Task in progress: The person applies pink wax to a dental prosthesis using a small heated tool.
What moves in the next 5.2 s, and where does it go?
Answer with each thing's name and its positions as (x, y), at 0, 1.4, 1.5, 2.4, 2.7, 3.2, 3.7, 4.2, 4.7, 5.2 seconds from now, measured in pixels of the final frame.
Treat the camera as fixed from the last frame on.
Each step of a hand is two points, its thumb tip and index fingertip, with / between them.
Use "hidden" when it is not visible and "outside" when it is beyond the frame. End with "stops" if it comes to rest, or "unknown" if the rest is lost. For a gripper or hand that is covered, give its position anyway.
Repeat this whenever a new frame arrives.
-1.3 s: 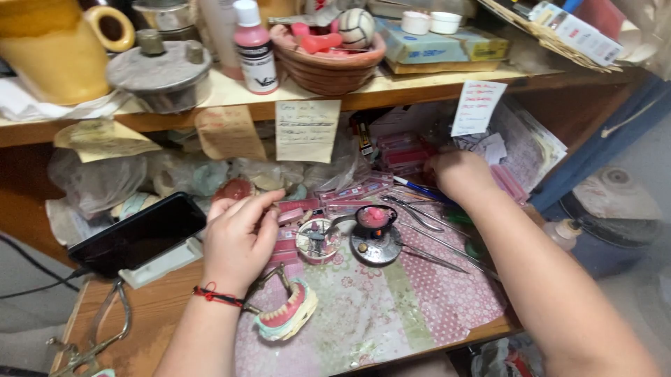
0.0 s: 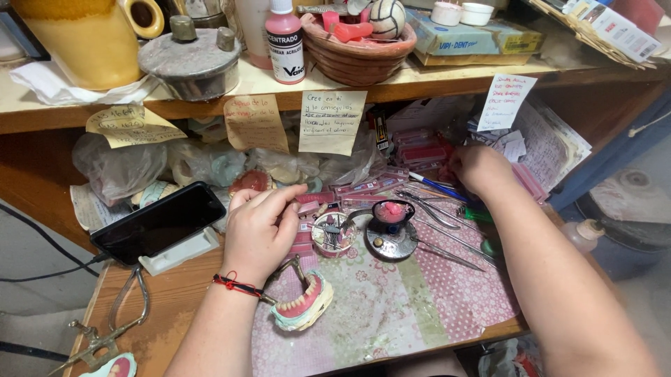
small pink wax scrap: hidden (436, 183) (427, 185) (461, 155) (456, 158) hidden hidden hidden hidden hidden
left hand: (293, 205)/(306, 190) (293, 205)/(304, 192) (291, 205)/(302, 192) (292, 212)/(303, 204) (292, 212)/(303, 204) (295, 213)/(307, 206) (299, 216)/(310, 211) stops
right hand: (452, 167)/(455, 164) (440, 178)/(436, 171) (429, 184)/(426, 172) (472, 150)/(467, 144) (461, 156)/(461, 152) (454, 177)/(455, 167) (467, 174)/(471, 156) (464, 180)/(468, 166) (464, 176)/(468, 167) (461, 168)/(467, 165)

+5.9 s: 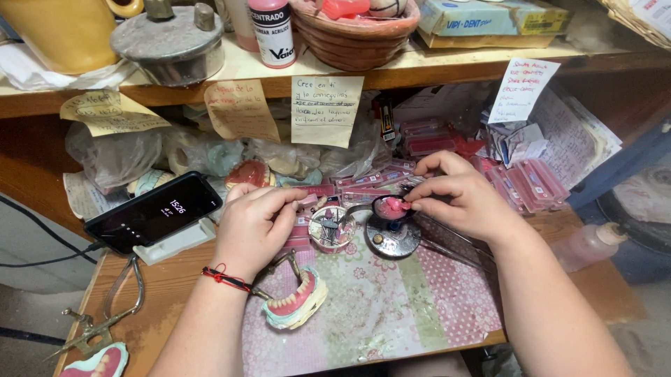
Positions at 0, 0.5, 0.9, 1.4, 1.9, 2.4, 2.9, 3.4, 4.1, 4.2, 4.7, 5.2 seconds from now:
left hand: (293, 203)/(303, 198) (291, 202)/(303, 198) (293, 203)/(305, 198) (297, 204)/(307, 198) (295, 205)/(307, 200) (297, 204)/(309, 197) (295, 202)/(306, 198) (291, 201)/(302, 195) (282, 199)/(295, 195) stops
right hand: (413, 204)/(411, 200) (489, 165)/(486, 162) (482, 195)/(497, 172) (494, 161)/(496, 153) (468, 175)/(477, 159) (528, 163)/(532, 150) (480, 169)/(478, 169) (483, 156)/(477, 157) (468, 142)/(467, 169) (473, 139)/(463, 164) (448, 166)/(439, 179) (438, 180)/(443, 191)

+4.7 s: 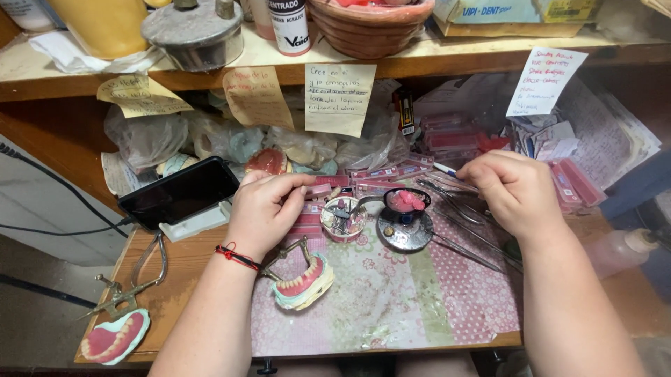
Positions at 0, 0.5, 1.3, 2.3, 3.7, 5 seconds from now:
right hand: (473, 164)/(463, 178) (461, 179)/(466, 191) (406, 254)/(410, 243) (413, 256)/(423, 246) (415, 255)/(417, 245) (426, 185)/(418, 180)

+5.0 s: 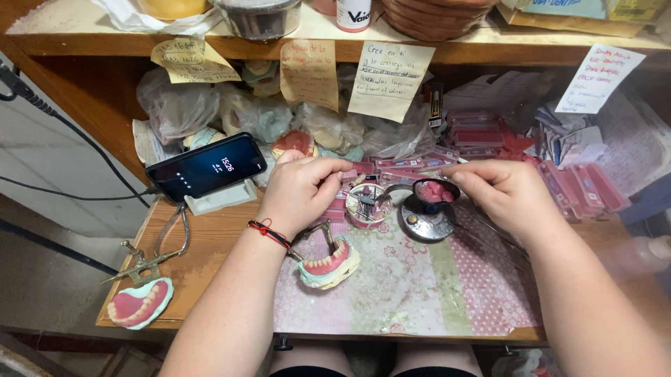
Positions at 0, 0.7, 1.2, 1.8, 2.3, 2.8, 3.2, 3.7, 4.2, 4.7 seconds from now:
thin metal wax spatula: (489, 251) (489, 251) (489, 251) (489, 251) (474, 245) (511, 165) (553, 153) (555, 164) (559, 165) (554, 164)
left hand: (338, 173)/(349, 172) (323, 173)/(336, 170) stops
right hand: (457, 176)/(448, 171) (456, 191)/(447, 164) (490, 169)/(489, 159) (484, 177)/(484, 176) (475, 254)/(480, 243) (522, 174)/(512, 138) (529, 146)/(516, 150) (526, 147)/(524, 155) (535, 147)/(524, 154) (536, 147)/(528, 157)

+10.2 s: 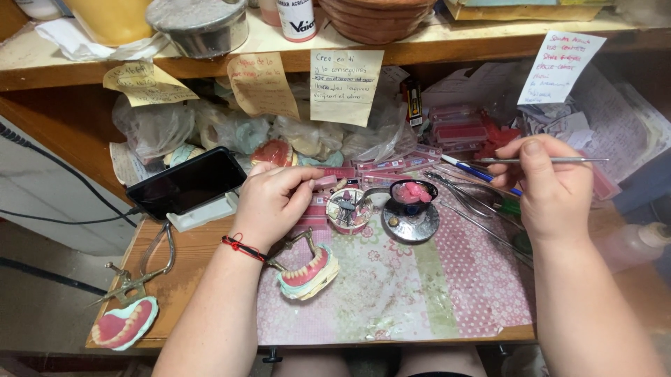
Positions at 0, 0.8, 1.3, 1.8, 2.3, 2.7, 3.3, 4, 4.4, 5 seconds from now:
dental model with pink wax denture on metal articulator: (308, 272) (308, 272) (308, 272) (301, 281) (311, 277) (342, 286) (358, 278) (360, 296) (358, 286) (359, 288)
thin metal wax spatula: (541, 160) (540, 159) (540, 161) (510, 171) (480, 235) (469, 224) (476, 228) (474, 228) (471, 233) (479, 233)
left hand: (308, 181)/(319, 178) (307, 182)/(318, 177) (282, 183)/(296, 174) (320, 321)/(307, 253) (319, 292)/(319, 258) (350, 305)/(350, 263) (355, 298)/(367, 259) (359, 307)/(369, 274) (357, 302)/(367, 264) (360, 303)/(368, 266)
right hand: (527, 139)/(503, 155) (526, 139)/(503, 154) (528, 140)/(508, 155) (534, 157)/(509, 165) (474, 226)/(464, 236) (473, 216)/(458, 217) (478, 221)/(462, 220) (479, 222)/(461, 220) (491, 226)/(474, 227) (484, 226)/(468, 224)

